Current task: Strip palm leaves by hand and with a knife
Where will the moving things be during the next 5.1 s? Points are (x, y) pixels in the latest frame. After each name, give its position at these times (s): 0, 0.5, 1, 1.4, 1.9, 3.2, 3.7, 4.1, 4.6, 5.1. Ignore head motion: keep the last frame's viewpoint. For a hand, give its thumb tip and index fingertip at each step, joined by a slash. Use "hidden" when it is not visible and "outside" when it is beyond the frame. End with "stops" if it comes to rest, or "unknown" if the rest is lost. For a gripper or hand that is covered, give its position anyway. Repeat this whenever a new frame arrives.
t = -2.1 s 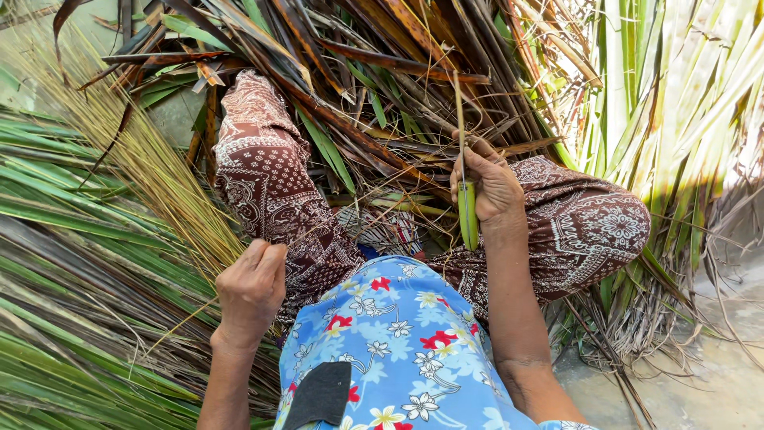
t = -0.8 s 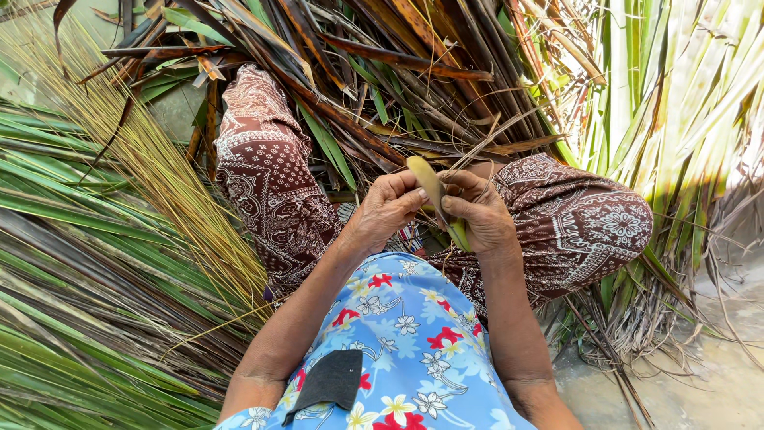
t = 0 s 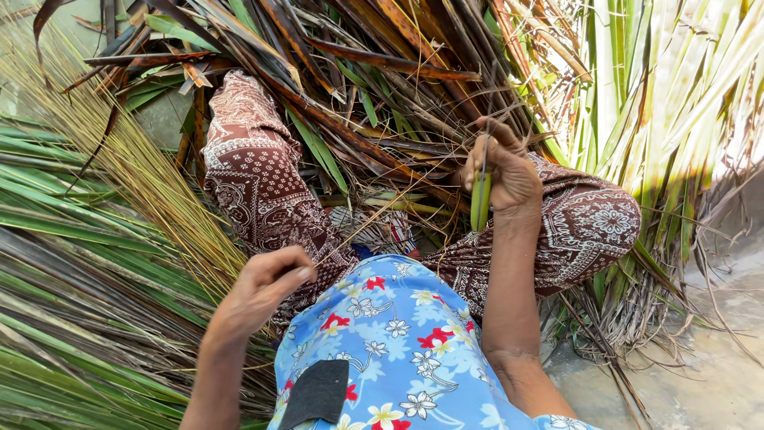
knife with green handle: (483, 167) (523, 108) (497, 110) (481, 112) (453, 122) (526, 120) (716, 126) (632, 140) (489, 164) (535, 174)
thin yellow palm midrib: (382, 213) (288, 224) (173, 237) (61, 250) stops
dry orange-brown palm leaflet: hidden (396, 27) (380, 4) outside (300, 99) (242, 189) (221, 245) (260, 187) (339, 69) (329, 72)
right hand: (486, 142)/(479, 122) (518, 92)/(507, 86) (442, 61)/(443, 58) (427, 77)/(427, 75) (422, 109)/(438, 104) (522, 111)/(505, 66) (668, 66)/(691, 108) outside (459, 166)/(461, 141) (498, 168)/(497, 166)

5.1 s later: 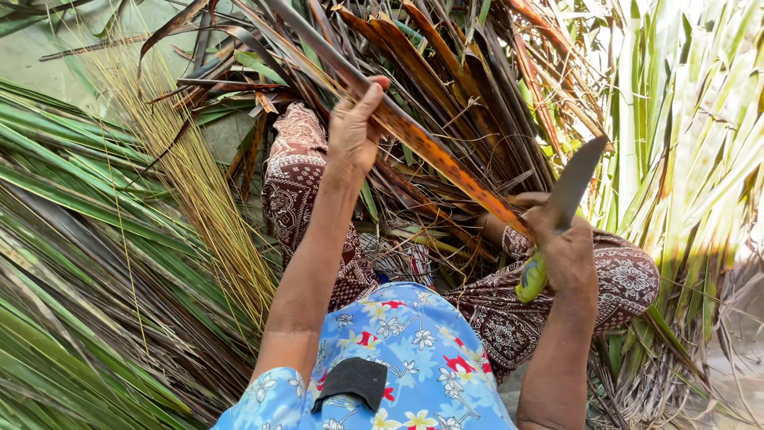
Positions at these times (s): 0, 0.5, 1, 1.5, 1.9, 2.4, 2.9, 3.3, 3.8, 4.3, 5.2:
knife with green handle: (557, 221) (490, 231) (488, 240) (503, 183) (463, 171) (656, 292) (514, 209) (617, 120) (554, 120) (448, 205) (479, 214)
dry orange-brown palm leaflet: (388, 113) (334, 85) (362, 101) (295, 78) (429, 118) (647, 182) (504, 155) (578, 80) (585, 76) stops
thin yellow palm midrib: hidden (334, 110) (212, 130) (182, 30) (337, 39) hidden hidden hidden (366, 61) (469, 172) (475, 201)
left hand: (377, 90)/(377, 86) (415, 121)/(415, 115) (430, 151)/(437, 141) (260, 40)/(290, 46) (364, 57)/(394, 57) (220, 14)/(260, 34) (326, 110)/(321, 102) (365, 123)/(344, 131) (384, 138)/(390, 138) (447, 194)/(444, 197) (436, 232)/(434, 238)
right hand: (523, 212)/(522, 211) (462, 211)/(467, 216) (456, 209)/(460, 218) (487, 171)/(487, 174) (437, 179)/(436, 185) (648, 280)/(646, 281) (479, 213)/(485, 209) (578, 133)/(594, 159) (547, 123)/(540, 109) (442, 215)/(446, 177) (472, 221)/(479, 184)

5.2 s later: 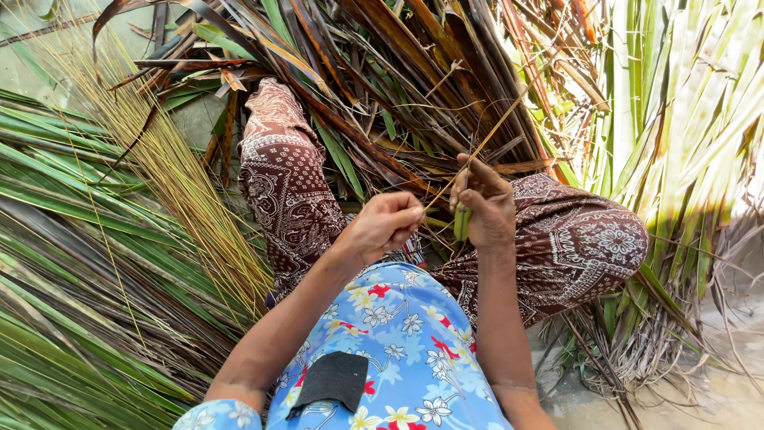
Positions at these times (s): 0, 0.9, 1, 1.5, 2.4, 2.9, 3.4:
knife with green handle: (466, 189) (488, 163) (446, 175) (393, 223) (408, 223) (444, 191) (462, 175)
thin yellow palm midrib: (460, 174) (424, 174) (403, 186) (446, 169) (411, 200) (394, 210) (364, 224)
left hand: (421, 211)/(419, 217) (312, 259)/(309, 267) (344, 233)/(344, 241) (389, 206)/(394, 213) (382, 217)/(382, 223) (343, 247)/(342, 254) (278, 285)/(276, 290)
right hand: (458, 196)/(464, 156) (490, 137)/(498, 98) (440, 179)/(445, 138) (390, 237)/(396, 200) (401, 235)/(404, 201) (438, 194)/(436, 167) (456, 179)/(453, 151)

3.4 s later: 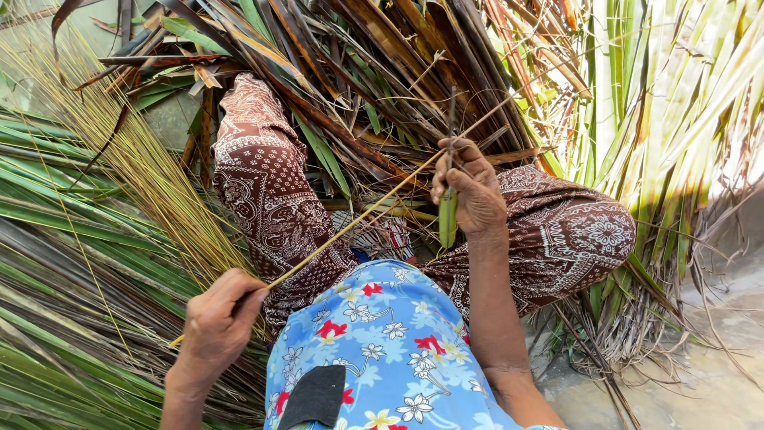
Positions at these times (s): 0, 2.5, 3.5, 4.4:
knife with green handle: (450, 170) (711, 89) (410, 203) (470, 162)
thin yellow palm midrib: (352, 223) hidden (429, 149) (406, 188)
left hand: (266, 291)/(264, 296) (49, 249)/(46, 255) (375, 213)/(373, 219) (325, 256)/(325, 264)
right hand: (445, 174)/(441, 145) (666, 77)/(670, 83) (405, 206)/(395, 166) (467, 158)/(460, 134)

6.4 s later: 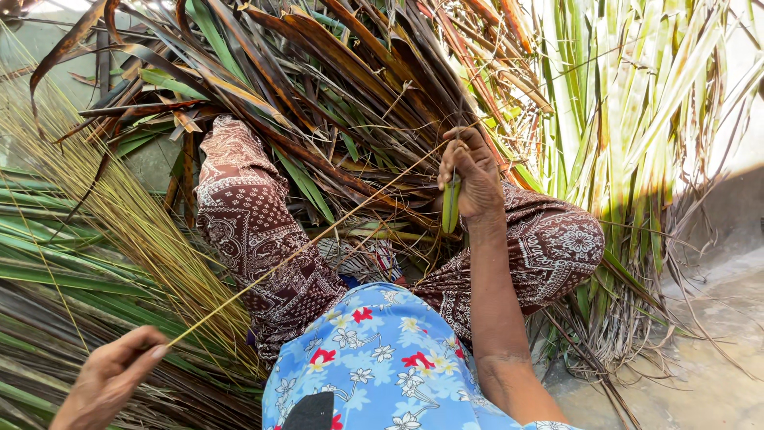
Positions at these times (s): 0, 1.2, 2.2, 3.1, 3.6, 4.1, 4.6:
knife with green handle: (455, 165) (452, 187) (431, 217) (445, 184) (509, 145) (487, 185) (431, 190)
thin yellow palm midrib: (310, 245) (411, 184) (411, 208) (363, 238) (157, 361) (250, 273) (353, 175)
left hand: (165, 352)/(169, 357) (414, 183)/(413, 186) (412, 208)/(411, 213) (285, 312)/(285, 316) (149, 375)/(152, 375) unknown
right hand: (455, 150)/(449, 138) (448, 188)/(449, 159) (423, 221)/(427, 189) (445, 182)/(438, 158) (517, 132)/(510, 119) (494, 169)/(481, 154) (422, 174)/(405, 159)

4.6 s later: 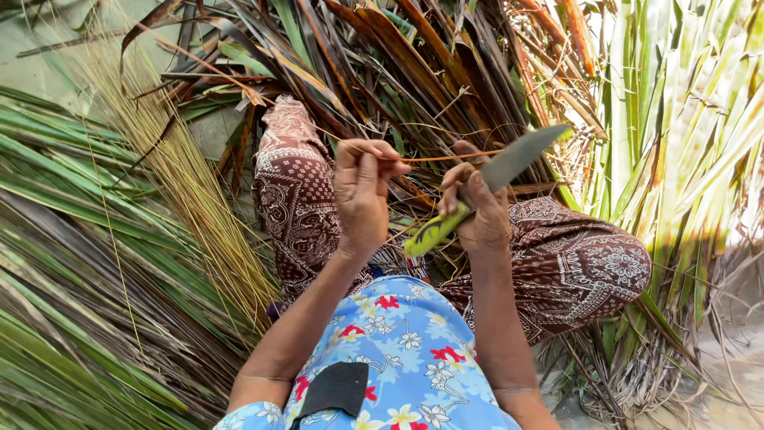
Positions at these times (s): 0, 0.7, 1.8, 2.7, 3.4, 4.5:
knife with green handle: (483, 189) (541, 162) (419, 220) (428, 216) (459, 194) (429, 220)
thin yellow palm midrib: (412, 160) (415, 186) (403, 201) (392, 218) (345, 263) (427, 197)
left hand: (363, 149)/(375, 156) (378, 199)/(389, 200) (394, 211)/(397, 214) (393, 220)/(396, 225) (342, 270)/(345, 275) (418, 208)/(421, 208)
right hand: (477, 171)/(462, 155) (519, 145)/(514, 148) (409, 216)/(411, 194) (424, 208)/(419, 180) (464, 179)/(458, 156) (421, 222)/(427, 190)

